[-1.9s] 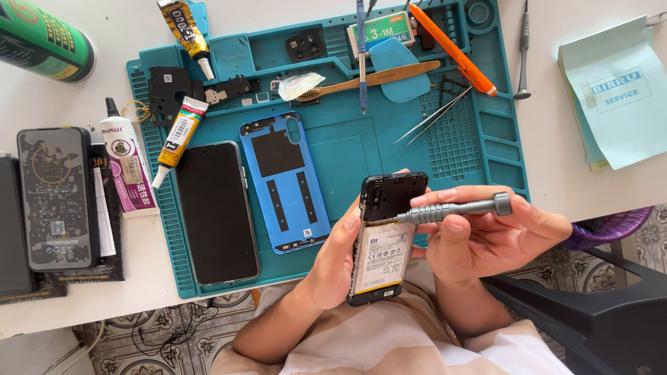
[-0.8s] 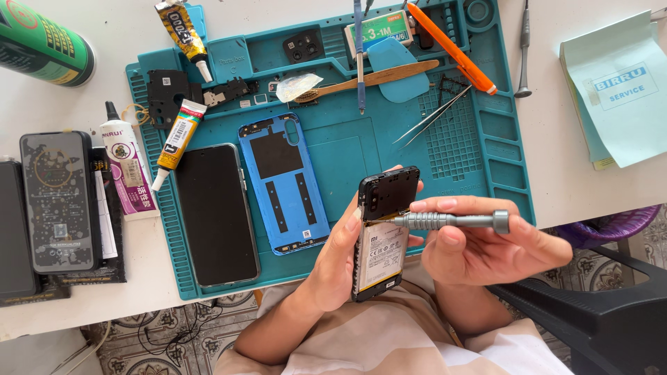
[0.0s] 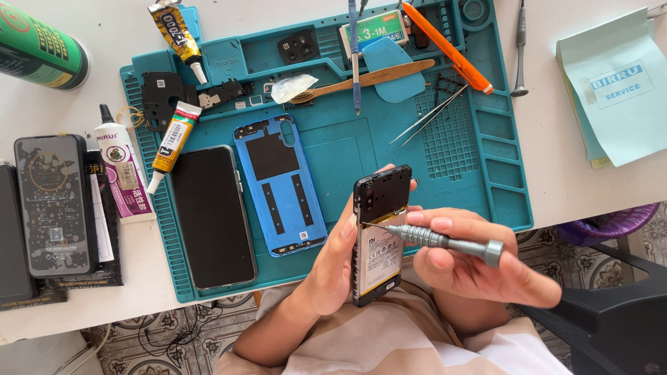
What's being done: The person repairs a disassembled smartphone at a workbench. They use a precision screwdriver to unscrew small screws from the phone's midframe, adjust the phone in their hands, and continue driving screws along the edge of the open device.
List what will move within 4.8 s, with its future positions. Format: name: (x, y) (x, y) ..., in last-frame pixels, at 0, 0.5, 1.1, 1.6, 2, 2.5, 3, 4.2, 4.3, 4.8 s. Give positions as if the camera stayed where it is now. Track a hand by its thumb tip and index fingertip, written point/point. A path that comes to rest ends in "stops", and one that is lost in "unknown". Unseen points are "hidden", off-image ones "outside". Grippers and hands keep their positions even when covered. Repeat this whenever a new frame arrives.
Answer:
opened smartphone with exposed battery: (379, 235) (374, 238) (376, 239) (374, 239) (376, 240) (375, 239) (348, 228) (363, 237) (367, 238) (377, 247)
gray ribbed precision screwdriver: (440, 241) (431, 239) (429, 234) (425, 230) (427, 225) (428, 225) (487, 169) (453, 194) (453, 199) (480, 208)
left hand: (348, 219)/(384, 168) (333, 233)/(345, 159) (346, 232)/(351, 159) (345, 230)/(349, 159) (342, 228)/(348, 159) (345, 228)/(350, 158) (314, 212)/(325, 148) (322, 212)/(355, 154) (323, 212)/(360, 155) (333, 215)/(377, 166)
right hand: (432, 246)/(500, 251) (410, 246)/(486, 247) (397, 242)/(479, 236) (401, 237)/(478, 231) (398, 227)/(476, 225) (398, 227)/(482, 223) (479, 175)/(556, 172) (451, 197)/(524, 196) (445, 202)/(520, 199) (477, 208)/(554, 225)

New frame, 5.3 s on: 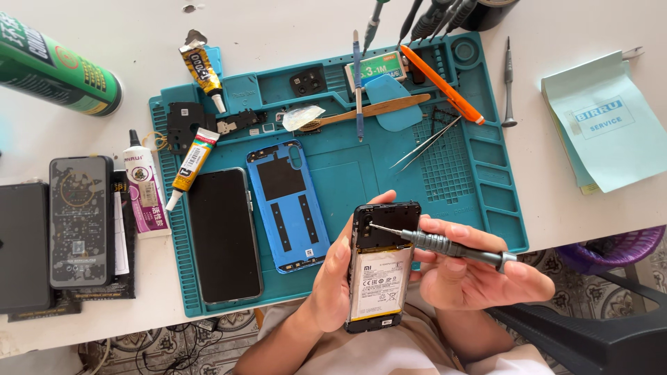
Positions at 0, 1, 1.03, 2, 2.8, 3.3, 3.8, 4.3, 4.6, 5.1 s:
gray ribbed precision screwdriver: (448, 247) (446, 233) (446, 233) (449, 235) (455, 225) (449, 244) (448, 235) (454, 232) (452, 233) (443, 233)
left hand: (341, 240)/(389, 195) (341, 245)/(391, 196) (341, 245)/(391, 196) (351, 245)/(384, 188) (358, 251)/(394, 196) (378, 269)/(377, 191) (381, 268)/(376, 188) (387, 273)/(382, 190) (390, 272)/(384, 192) (389, 263)/(380, 188)
right hand: (451, 254)/(507, 257) (450, 242)/(501, 246) (450, 242)/(501, 247) (455, 240)/(512, 251) (462, 228)/(515, 236) (457, 254)/(525, 259) (447, 249)/(523, 245) (447, 244)/(530, 237) (451, 251)/(532, 238) (442, 249)/(509, 241)

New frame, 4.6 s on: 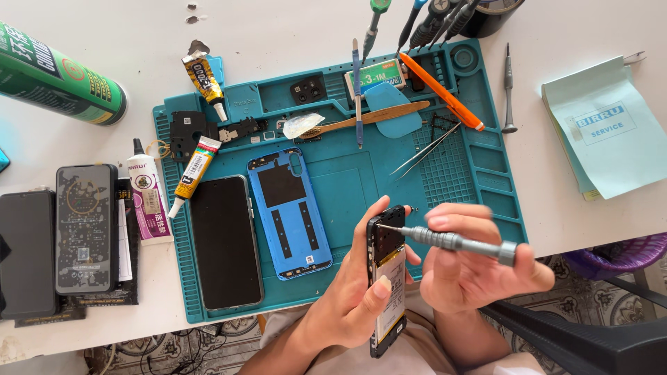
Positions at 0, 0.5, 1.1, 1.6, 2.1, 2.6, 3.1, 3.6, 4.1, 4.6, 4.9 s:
opened smartphone with exposed battery: (387, 279) (384, 277) (385, 277) (363, 263) (352, 264) (351, 262) (362, 270) (362, 274) stops
gray ribbed precision screwdriver: (450, 241) (441, 241) (442, 229) (486, 204) (438, 210) (470, 207) (433, 192) (423, 221) stops
left hand: (387, 280)/(383, 199) (387, 271)/(378, 195) (394, 273)/(374, 194) (361, 255)/(345, 189) (331, 243)/(314, 183) (311, 237)/(322, 184) (313, 243)/(352, 187) (320, 255)/(358, 192) stops
right hand: (449, 259)/(530, 246) (440, 257)/(507, 250) (439, 234)/(513, 226) (495, 205)/(552, 204) (438, 213)/(480, 205) (477, 208)/(527, 201) (439, 201)/(484, 161) (418, 229)/(490, 201) (419, 226)/(486, 205) (419, 226)/(486, 207) (424, 225)/(492, 210)

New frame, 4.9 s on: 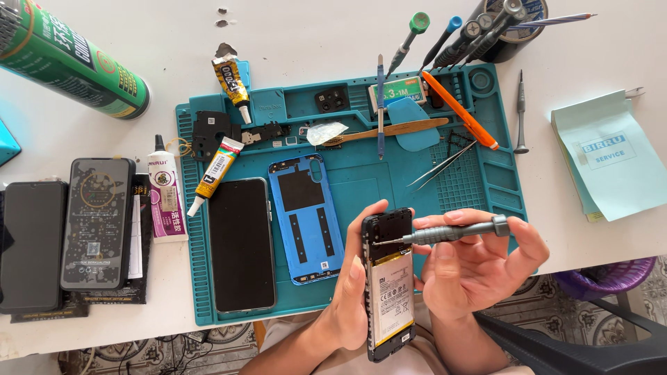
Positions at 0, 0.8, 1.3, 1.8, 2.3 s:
opened smartphone with exposed battery: (389, 283) (364, 278) (357, 278) (362, 273) (363, 272)
gray ribbed precision screwdriver: (446, 233) (462, 229) (464, 232) (458, 235) (455, 234)
left hand: (351, 263)/(380, 202) (328, 270)/(357, 193) (334, 286)/(367, 207) (352, 277)/(375, 207) (352, 275)/(381, 205)
right hand: (445, 236)/(514, 226) (457, 234)/(530, 246) (459, 237)/(531, 251) (447, 237)/(520, 250) (447, 237)/(518, 251)

